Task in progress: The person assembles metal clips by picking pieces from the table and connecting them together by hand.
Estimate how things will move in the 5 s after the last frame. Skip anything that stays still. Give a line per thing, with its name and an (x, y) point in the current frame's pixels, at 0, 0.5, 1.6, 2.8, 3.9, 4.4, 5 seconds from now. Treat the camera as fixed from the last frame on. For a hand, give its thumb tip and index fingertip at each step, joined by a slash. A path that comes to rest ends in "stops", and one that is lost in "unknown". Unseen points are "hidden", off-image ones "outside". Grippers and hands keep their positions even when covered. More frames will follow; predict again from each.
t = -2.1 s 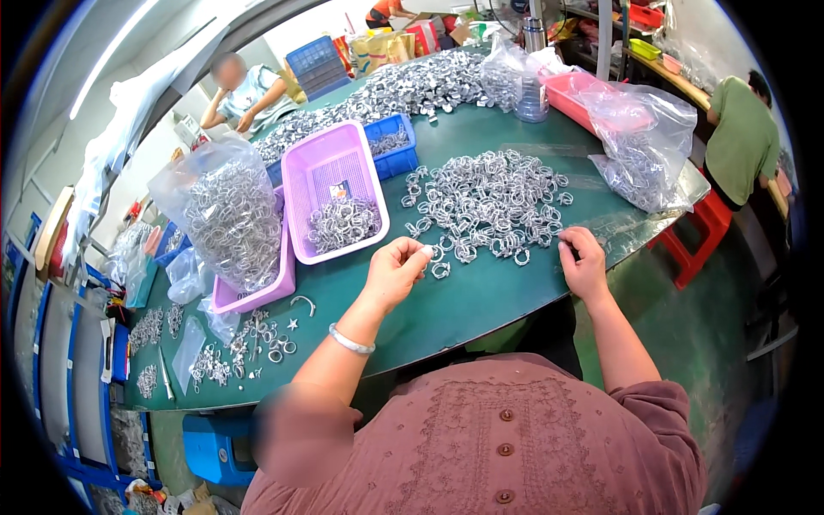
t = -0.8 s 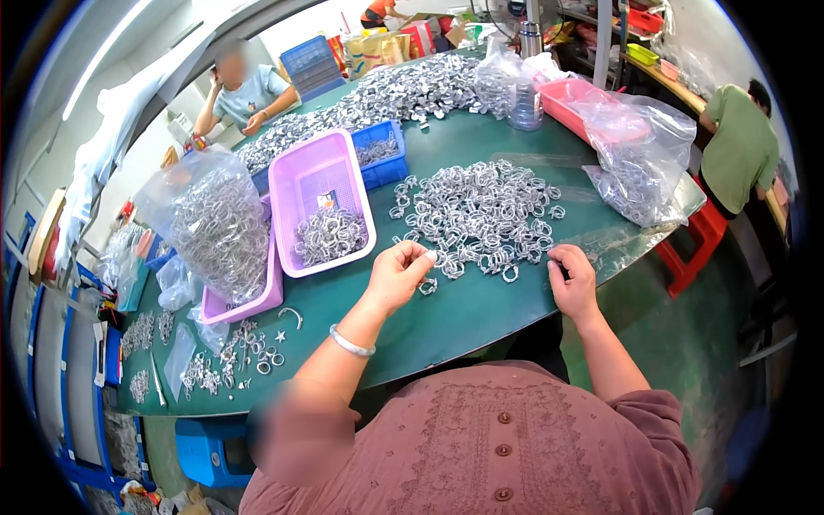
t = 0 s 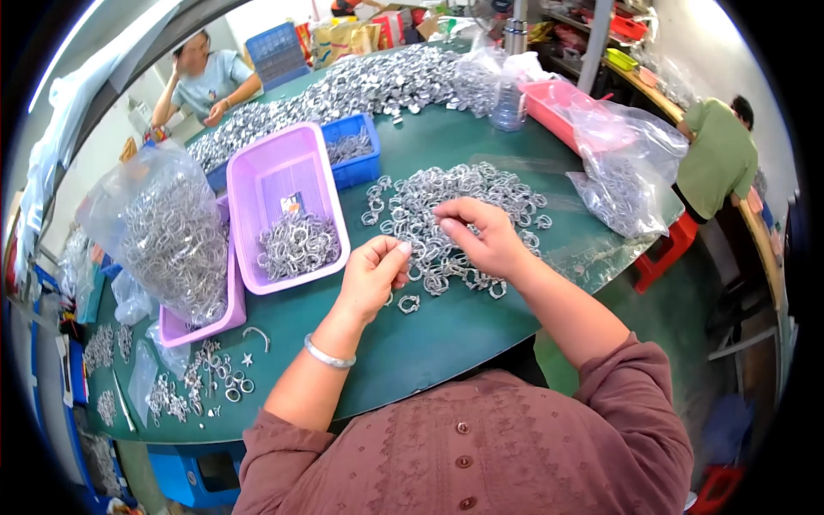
silver metal ring clip: hidden (396, 256) (403, 247) stops
left hand: (406, 246)/(408, 256) (378, 240)/(395, 249) (385, 246)/(400, 236) (384, 246)/(396, 237) (401, 257)/(382, 218) (395, 257)/(379, 223) (395, 254)/(381, 224)
right hand: (448, 227)/(441, 215) (414, 259)/(405, 243) (416, 257)/(407, 234) (418, 246)/(412, 223) (420, 246)/(412, 218) (476, 150)/(485, 116) (503, 47)/(511, 7)

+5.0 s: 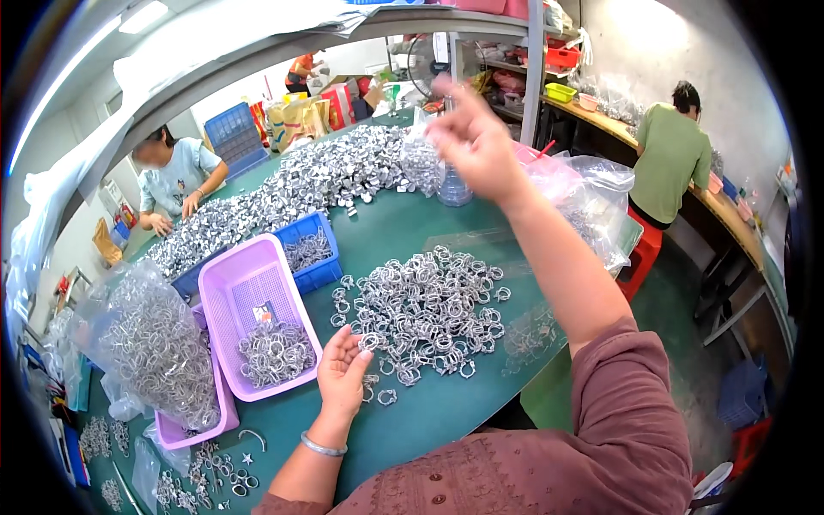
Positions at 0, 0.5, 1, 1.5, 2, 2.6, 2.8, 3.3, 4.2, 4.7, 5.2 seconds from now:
right hand: (436, 144)/(440, 98) (374, 327)/(363, 320) (383, 340)/(372, 331) (383, 341)/(376, 331) (382, 344)/(373, 333) (382, 348)/(376, 336) (380, 352)/(377, 337) (380, 348)/(377, 337) (382, 330)/(379, 344) (383, 333)/(378, 345) (383, 331)/(374, 340)

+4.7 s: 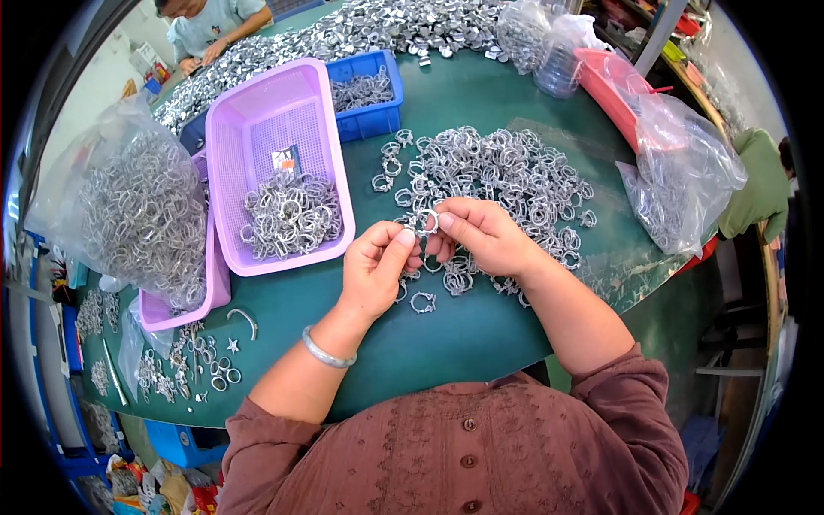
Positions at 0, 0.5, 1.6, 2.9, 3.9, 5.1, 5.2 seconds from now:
silver metal ring clip: (422, 223) (422, 223) (421, 223) (285, 134) stops
silver metal ring clip: hidden hidden hidden hidden (427, 229) (397, 312) (408, 313)
left hand: (404, 234)/(415, 242) (421, 244)/(416, 221) (416, 245)/(406, 224) (422, 241)/(408, 197) (417, 237)/(424, 207) (393, 313)/(404, 300) (399, 316)/(410, 302)
right hand: (442, 218)/(430, 232) (443, 216)/(426, 223) (438, 228)/(428, 215) (443, 210)/(445, 208) (449, 243)/(442, 233) (645, 337)/(640, 324) (640, 333)/(635, 321)

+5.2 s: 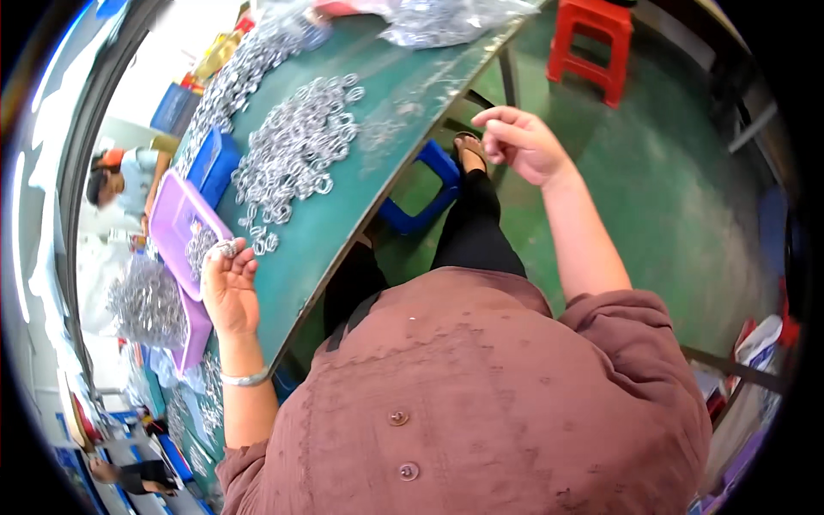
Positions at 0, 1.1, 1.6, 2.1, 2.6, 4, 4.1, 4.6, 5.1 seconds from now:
silver metal ring clip: (224, 250) (214, 220) (198, 236) (201, 240) (229, 234) (247, 191) stops
left hand: (214, 253)/(224, 244) (196, 219)/(206, 210) (181, 239)/(188, 230) (187, 244)/(197, 233) (221, 241)/(226, 226) (240, 199)/(243, 182) stops
right hand: (493, 123)/(478, 119) (454, 220)/(440, 192) (458, 222)/(447, 212) (460, 209)/(451, 204) (423, 202)/(415, 199) (254, 188)/(253, 187) stops

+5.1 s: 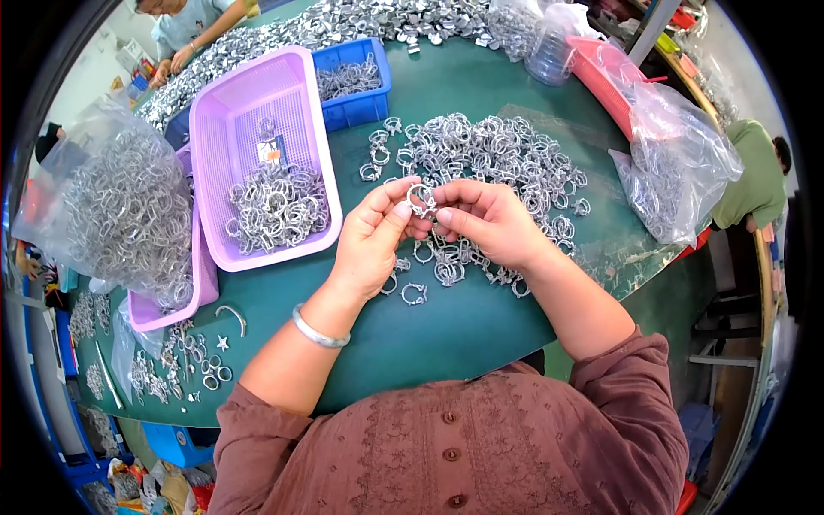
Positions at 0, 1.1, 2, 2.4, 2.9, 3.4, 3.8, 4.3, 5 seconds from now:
left hand: (405, 204)/(416, 180) (411, 207)/(422, 184) (410, 206)/(422, 193) (409, 205)/(420, 191) (411, 207)/(418, 188) (410, 207)/(419, 193) (411, 206)/(419, 197) (412, 210)/(413, 185) (408, 214)/(412, 182)
right hand: (441, 215)/(429, 201) (440, 215)/(432, 206) (437, 216)/(434, 213) stops

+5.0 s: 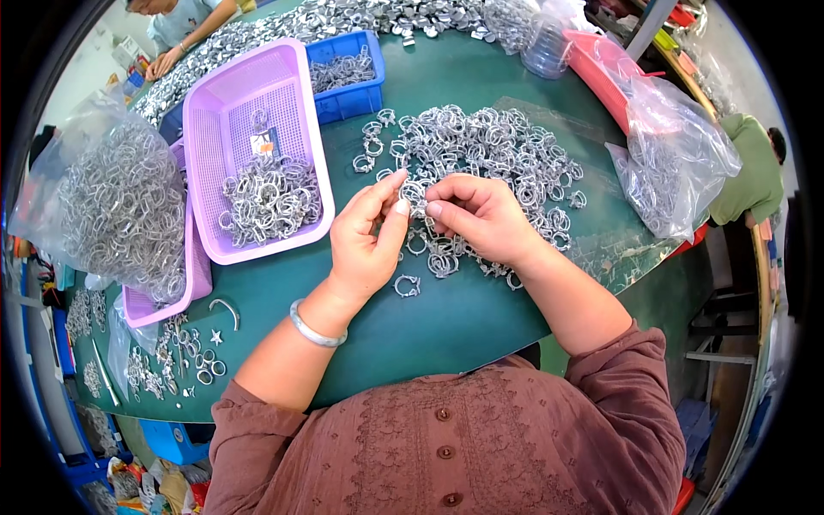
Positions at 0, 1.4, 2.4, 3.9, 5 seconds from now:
left hand: (401, 206)/(404, 173) (402, 205)/(405, 174) (398, 203)/(404, 177) (409, 205)/(404, 199) (409, 210)/(407, 197)

